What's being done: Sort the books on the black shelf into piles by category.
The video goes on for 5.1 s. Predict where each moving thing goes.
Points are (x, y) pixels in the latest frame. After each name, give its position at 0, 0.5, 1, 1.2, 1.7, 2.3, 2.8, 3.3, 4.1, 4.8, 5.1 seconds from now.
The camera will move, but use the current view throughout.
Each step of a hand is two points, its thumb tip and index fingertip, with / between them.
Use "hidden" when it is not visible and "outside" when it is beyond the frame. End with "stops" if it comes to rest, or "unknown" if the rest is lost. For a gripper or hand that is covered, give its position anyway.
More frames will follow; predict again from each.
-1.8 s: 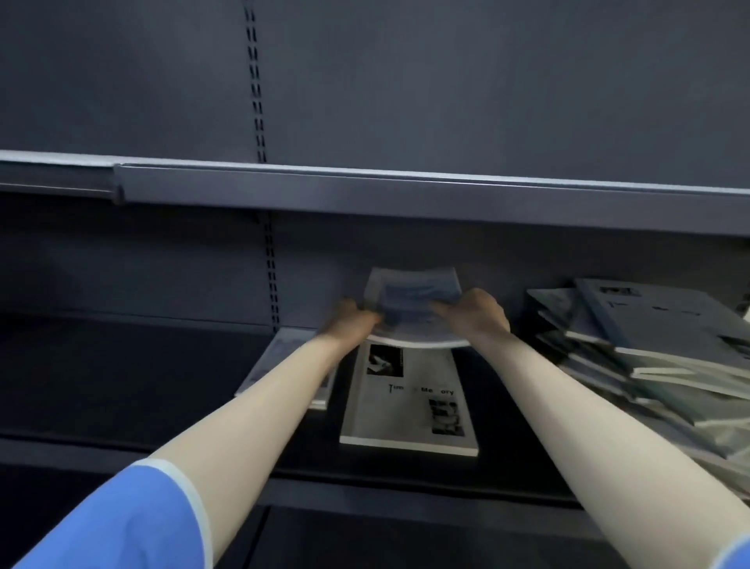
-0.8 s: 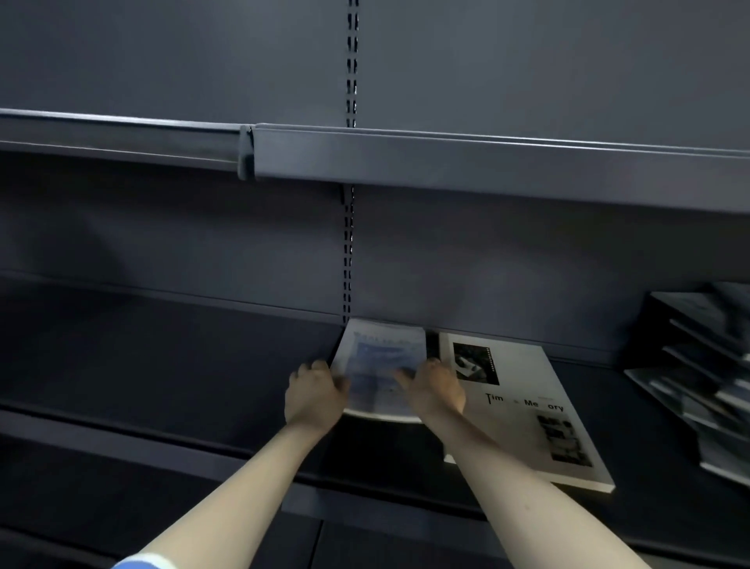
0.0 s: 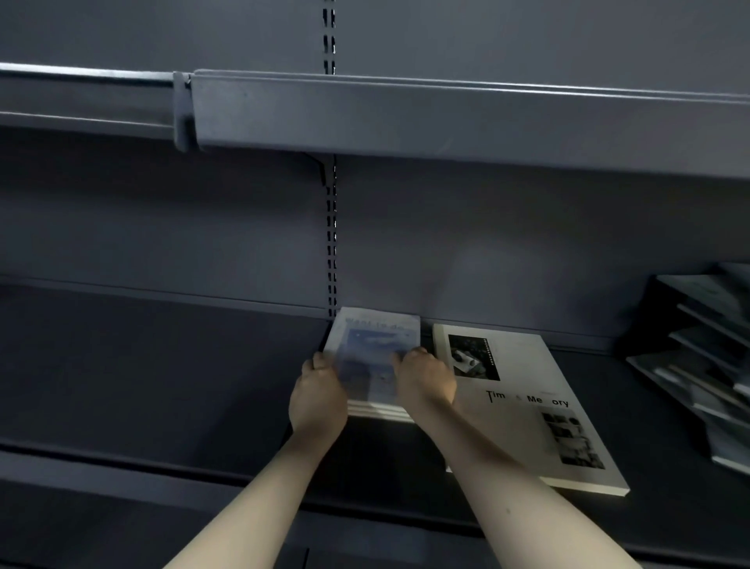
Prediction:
small blue notebook: (373, 357) (377, 360) (387, 364) stops
large white Time Memory notebook: (738, 276) (738, 276) (738, 276) (738, 276) (738, 276) (654, 299) (663, 305) (629, 303) (514, 332) (484, 399) (489, 399)
left hand: (321, 374)/(316, 354) (344, 358)/(331, 351) (384, 334)/(353, 300) (412, 328)/(373, 290) (660, 304)/(583, 266) outside outside outside (609, 381)/(520, 365) (500, 428)/(446, 410) (482, 414)/(437, 422)
right hand: (409, 356)/(414, 353) (426, 360)/(426, 344) (499, 339)/(514, 307) (569, 317)/(582, 283) outside outside outside outside (662, 337)/(673, 342) (565, 399)/(582, 401) (562, 395)/(574, 400)

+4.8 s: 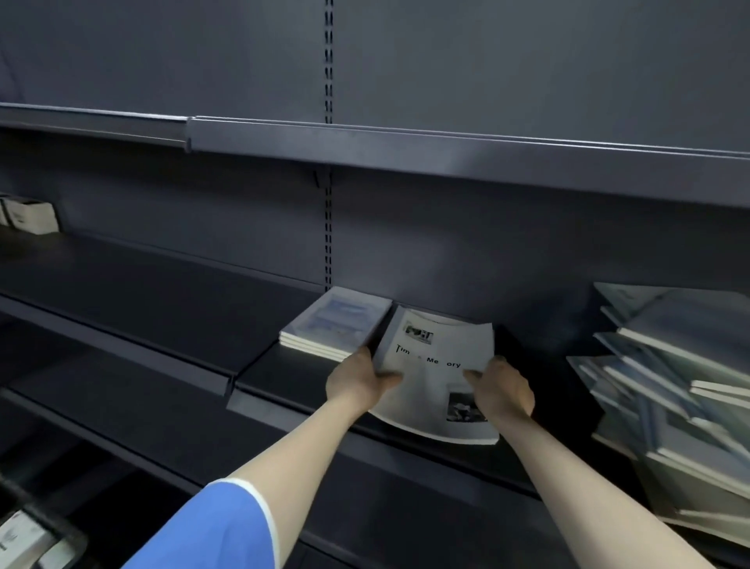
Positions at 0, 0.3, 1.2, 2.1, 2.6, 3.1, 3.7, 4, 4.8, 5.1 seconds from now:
small blue notebook: (697, 328) (697, 328) (697, 328) (697, 328) (697, 328) (674, 329) (672, 331) (661, 314) (449, 295) (381, 305)
left hand: (402, 370)/(372, 357) (397, 363)/(370, 369) (378, 351)/(371, 348) (434, 313)/(407, 288) (554, 293)/(514, 270) (726, 316)/(648, 318) (725, 338)/(648, 317) (698, 321)/(660, 318) (424, 294)/(406, 291) (349, 299)/(334, 299)
right hand: (470, 365)/(490, 373) (474, 366)/(492, 376) (486, 379)/(481, 364) (522, 311)/(546, 291) (663, 291)/(681, 283) outside outside outside (464, 275)/(495, 285) (390, 287)/(418, 294)

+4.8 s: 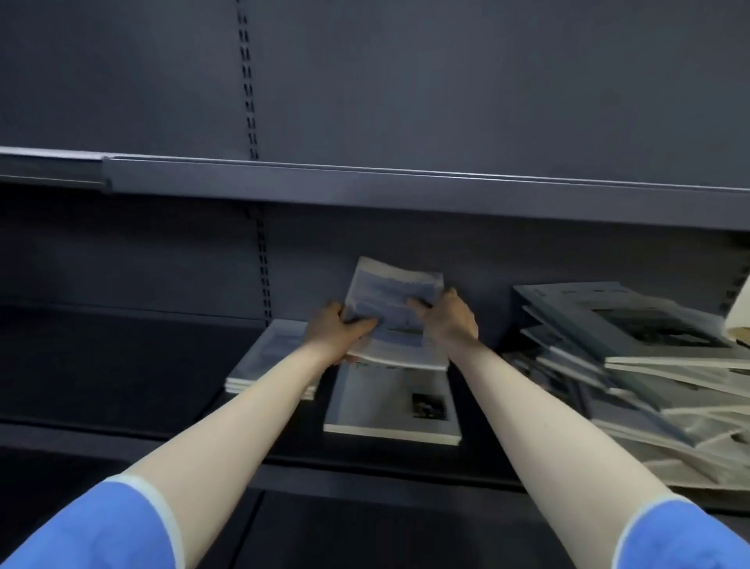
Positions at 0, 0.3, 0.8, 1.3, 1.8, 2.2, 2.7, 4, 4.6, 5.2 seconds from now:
small blue notebook: (396, 313) (329, 333) (292, 361) (289, 359) (291, 353) stops
large notebook with landscape photo: (633, 324) (633, 324) (633, 324) (633, 324) (633, 324) (633, 324) (633, 324) (552, 315) (561, 316) (460, 310)
left hand: (377, 317)/(359, 316) (301, 332)/(283, 334) (264, 361)/(237, 364) (263, 356)/(235, 353) (268, 350)/(248, 353) (264, 347)/(243, 351) (300, 317)/(270, 299) (653, 330)/(574, 327) (603, 327)/(581, 336) (459, 321)/(438, 326)
right hand: (411, 294)/(437, 299) (340, 313)/(367, 316) (306, 347)/(333, 344) (305, 341)/(336, 343) (316, 334)/(337, 337) (313, 339)/(327, 338) (362, 310)/(383, 296) (664, 313)/(691, 318) (675, 311)/(688, 311) (527, 298)/(550, 299)

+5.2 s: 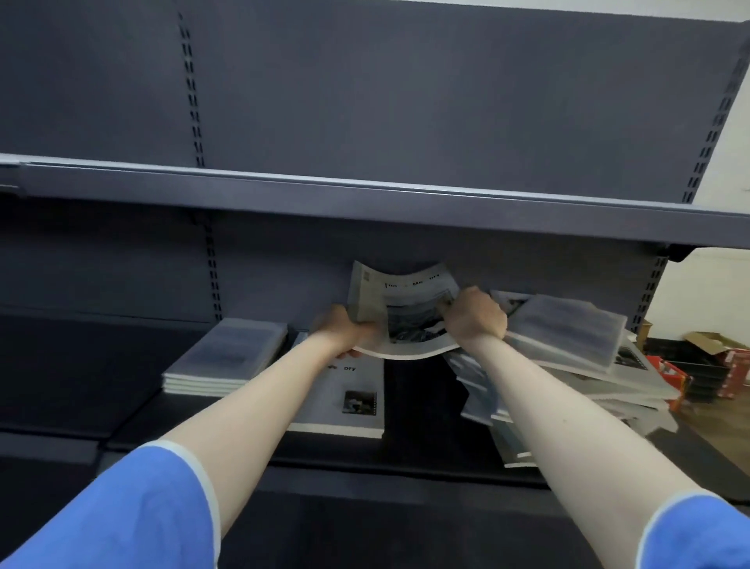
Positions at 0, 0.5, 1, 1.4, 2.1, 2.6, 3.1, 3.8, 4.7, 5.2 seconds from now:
large notebook with landscape photo: (403, 312) (345, 366) (339, 380) (330, 377) stops
small blue notebook: (565, 330) (565, 330) (565, 330) (565, 330) (565, 330) (565, 330) (565, 330) (557, 328) (549, 327) (533, 322)
left hand: (380, 320)/(362, 324) (318, 374)/(298, 372) (304, 386)/(276, 378) (295, 381)/(278, 387) (291, 383)/(277, 387) (291, 378)/(279, 379) (358, 315)/(339, 305) (509, 314)/(477, 311) (537, 323)/(505, 331) (515, 314)/(504, 322)
right hand: (446, 298)/(469, 299) (385, 357)/(403, 358) (369, 380)/(394, 382) (363, 372)/(385, 379) (365, 376)/(381, 381) (368, 374)/(385, 369) (436, 306)/(456, 295) (589, 324)/(633, 325) (577, 324)/(598, 330) (562, 320)/(579, 328)

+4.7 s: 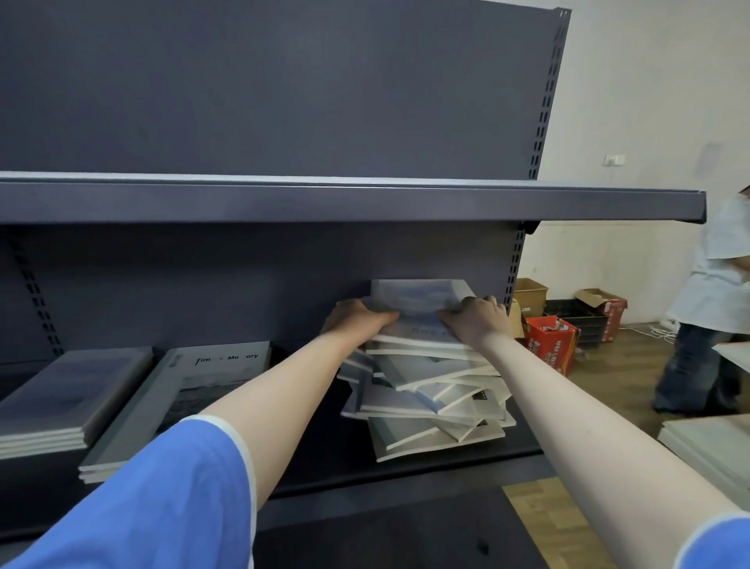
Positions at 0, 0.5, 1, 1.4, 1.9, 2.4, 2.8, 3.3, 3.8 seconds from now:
small blue notebook: (420, 311) (402, 308) (313, 298) (208, 331) (92, 379) (53, 402) (56, 395) (67, 386) (59, 389)
left hand: (399, 311)/(376, 322) (378, 304)/(367, 314) (284, 297)/(273, 309) (173, 327)/(158, 346) (42, 381)/(34, 391) (0, 404)/outside (3, 399)/outside (11, 391)/(3, 402) (10, 386)/outside
right hand: (441, 306)/(464, 308) (426, 304)/(446, 309) (337, 288)/(361, 296) (230, 318)/(254, 336) (116, 362)/(157, 369) (89, 384)/(129, 382) (85, 377)/(138, 374) (102, 366)/(145, 370) (95, 369)/(137, 369)

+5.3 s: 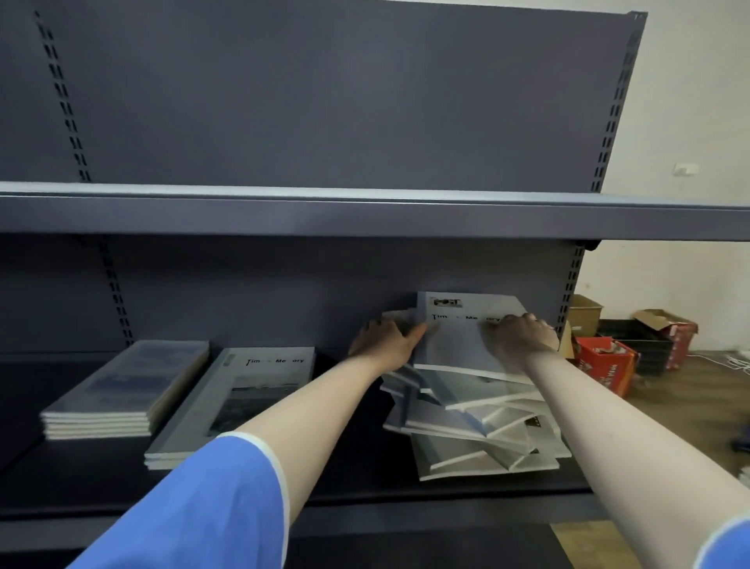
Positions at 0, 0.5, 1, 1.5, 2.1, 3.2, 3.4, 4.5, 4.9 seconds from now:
large white Time Memory notebook: (471, 333) (474, 336) (450, 334) (380, 332) (251, 358) (220, 407) (222, 402) (216, 392) (216, 392)
left hand: (426, 322)/(389, 321) (454, 332)/(432, 353) (421, 335)/(400, 344) (347, 330)/(340, 330) (229, 357)/(227, 360) (192, 405)/(176, 416) (196, 398)/(181, 412) (260, 362)/(232, 338) (366, 325)/(343, 307)
right hand: (489, 317)/(515, 321) (494, 316)/(537, 324) (484, 318)/(516, 314) (419, 315)/(449, 313) (307, 341)/(337, 341) (278, 390)/(305, 393) (278, 386)/(308, 388) (311, 328)/(337, 313) (441, 309)/(469, 299)

